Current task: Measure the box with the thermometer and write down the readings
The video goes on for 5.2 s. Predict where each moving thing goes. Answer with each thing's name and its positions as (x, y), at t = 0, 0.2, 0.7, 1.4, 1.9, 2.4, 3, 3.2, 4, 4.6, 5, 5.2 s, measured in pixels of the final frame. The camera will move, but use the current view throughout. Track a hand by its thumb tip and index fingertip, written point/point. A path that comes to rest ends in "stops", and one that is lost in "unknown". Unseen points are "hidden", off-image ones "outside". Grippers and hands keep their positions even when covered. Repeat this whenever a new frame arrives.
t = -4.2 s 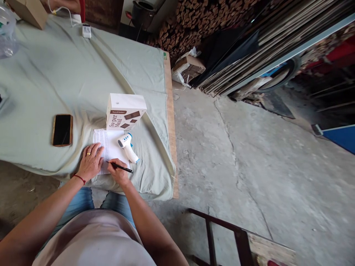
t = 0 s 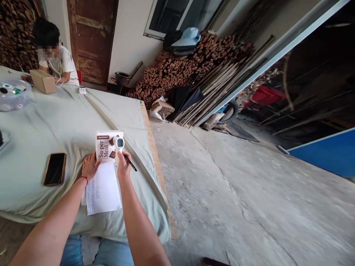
black pen: (129, 162) (129, 161) (131, 161) (135, 174) (122, 196) (117, 211) stops
white and blue infrared thermometer: (119, 146) (119, 145) (121, 145) (124, 157) (117, 176) (120, 180) stops
left hand: (99, 159)/(97, 153) (99, 159)/(97, 153) (100, 161)/(96, 153) (100, 162)/(96, 153) (98, 173)/(99, 166) (96, 195)/(99, 186) stops
right hand: (120, 152)/(122, 155) (119, 152)/(123, 155) (120, 151)/(123, 155) (123, 164)/(126, 167) (117, 185)/(119, 182) (105, 203)/(106, 204) (103, 205)/(102, 205) (103, 205)/(102, 205) (105, 204)/(104, 205) stops

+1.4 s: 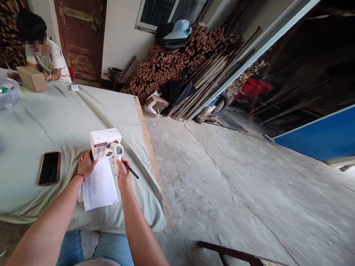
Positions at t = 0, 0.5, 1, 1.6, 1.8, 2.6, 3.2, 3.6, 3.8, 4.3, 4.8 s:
black pen: (130, 169) (118, 191) (114, 206) (112, 207) (112, 207) (114, 207) (113, 207) (114, 206) (113, 207) (126, 203) (120, 188)
white and blue infrared thermometer: (118, 153) (113, 172) (116, 176) (116, 176) (116, 176) (116, 176) (116, 176) (116, 176) (116, 176) (114, 174) (111, 171)
left hand: (96, 159)/(91, 151) (94, 170)/(95, 163) (92, 192)/(96, 183) (93, 191)/(96, 184) (93, 191)/(95, 184) (93, 191)/(95, 183) (93, 192)/(96, 183) (93, 191)/(96, 183) (93, 191)/(96, 183) (91, 172)/(92, 164) (95, 158)/(91, 148)
right hand: (117, 160)/(120, 162) (113, 180)/(115, 177) (102, 199)/(102, 200) (99, 201)/(99, 202) (100, 201)/(99, 202) (102, 200)/(101, 201) (102, 200)/(101, 201) (103, 200)/(103, 201) (103, 200)/(103, 201) (117, 187)/(116, 186) (113, 179)/(116, 177)

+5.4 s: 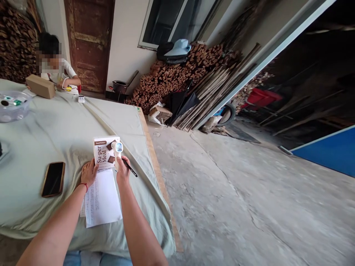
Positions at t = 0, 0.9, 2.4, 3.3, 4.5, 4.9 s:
black pen: (129, 167) (130, 165) (120, 217) (115, 227) stops
white and blue infrared thermometer: (118, 150) (118, 150) (118, 191) stops
white Super Meal box: (106, 153) (106, 153) (115, 157) stops
left hand: (96, 165)/(95, 159) (97, 165)/(95, 159) (96, 200)/(99, 191) (95, 206)/(99, 196) stops
right hand: (119, 157)/(121, 159) (117, 155)/(121, 158) (108, 210)/(106, 207) (102, 219)/(102, 219) (106, 218)/(104, 218) (106, 218)/(104, 218)

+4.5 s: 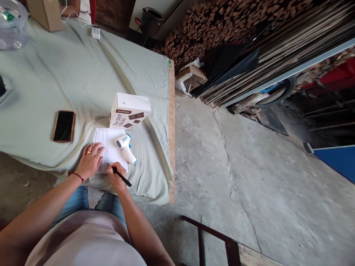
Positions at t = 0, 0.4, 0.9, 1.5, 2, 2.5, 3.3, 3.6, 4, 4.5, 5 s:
black pen: (120, 175) (120, 175) (120, 175) (131, 165) (133, 158) (147, 130) (147, 128) (149, 128) (148, 144) (128, 164) (124, 172)
white and blue infrared thermometer: (126, 147) (126, 147) (126, 147) (124, 144) (124, 142) (138, 108) (138, 108) (139, 107) (140, 124) (125, 146) (128, 150)
white Super Meal box: (129, 112) (129, 112) (129, 112) (129, 112) (126, 109) (124, 107) (124, 107) (123, 107) (128, 109) (131, 111) (131, 111)
left hand: (101, 156)/(104, 149) (102, 156)/(104, 149) (101, 156)/(105, 150) (106, 136)/(107, 128) (111, 123)/(108, 113) (108, 119)/(107, 115) (110, 120)/(108, 115) (110, 121)/(107, 113) (111, 123)/(107, 113) (106, 140)/(108, 129) (101, 157)/(104, 150)
right hand: (110, 167)/(109, 167) (110, 167)/(109, 167) (111, 167)/(110, 168) (126, 155)/(127, 153) (125, 148)/(129, 148) (139, 115)/(139, 119) (138, 114)/(140, 118) (138, 114)/(140, 118) (137, 132)/(139, 134) (126, 153)/(127, 150) (109, 167)/(108, 167)

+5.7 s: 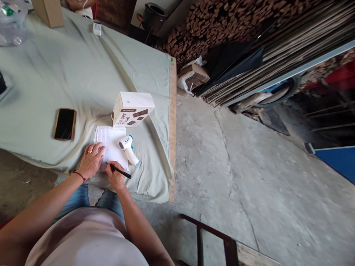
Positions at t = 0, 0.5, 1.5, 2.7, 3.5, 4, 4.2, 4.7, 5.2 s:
black pen: (119, 171) (120, 171) (120, 171) (128, 160) (156, 139) (151, 127) (150, 128) (148, 129) (148, 143)
white and blue infrared thermometer: (128, 149) (128, 149) (128, 149) (124, 143) (145, 116) (141, 106) (141, 107) (140, 108) (136, 123)
white Super Meal box: (133, 110) (133, 110) (133, 110) (133, 110) (125, 102) (124, 104) (123, 105) (124, 104) (129, 108)
left hand: (102, 156)/(105, 149) (102, 155)/(106, 149) (102, 155)/(105, 149) (107, 133)/(106, 121) (107, 118)/(107, 112) (107, 118)/(107, 112) (107, 119)/(107, 113) (108, 118)/(107, 112) (111, 120)/(111, 113)
right hand: (108, 165)/(106, 164) (109, 164)/(107, 164) (110, 164)/(108, 164) (124, 154)/(128, 149) (148, 125)/(143, 129) (142, 114)/(142, 118) (142, 115)/(141, 119) (141, 115)/(142, 119) (135, 131)/(138, 132)

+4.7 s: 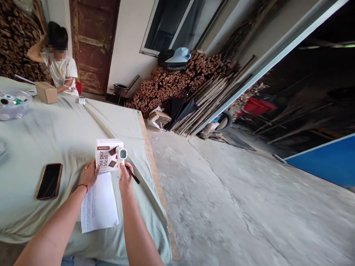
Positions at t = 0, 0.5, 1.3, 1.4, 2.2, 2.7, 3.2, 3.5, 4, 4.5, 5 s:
black pen: (132, 174) (134, 189) (111, 235) (113, 235) (112, 239) (112, 238) (112, 238) (115, 238) stops
white and blue infrared thermometer: (122, 157) (121, 170) (120, 198) stops
white Super Meal box: (108, 155) (113, 157) (117, 158) stops
left hand: (97, 167)/(97, 161) (100, 168)/(99, 161) (89, 224)/(93, 213) (90, 225)/(93, 214) stops
right hand: (123, 163)/(125, 165) (120, 179)/(124, 178) (101, 223)/(101, 221) (102, 225)/(101, 224) (103, 228)/(100, 228) (103, 227)/(100, 227) (104, 227)/(101, 227) stops

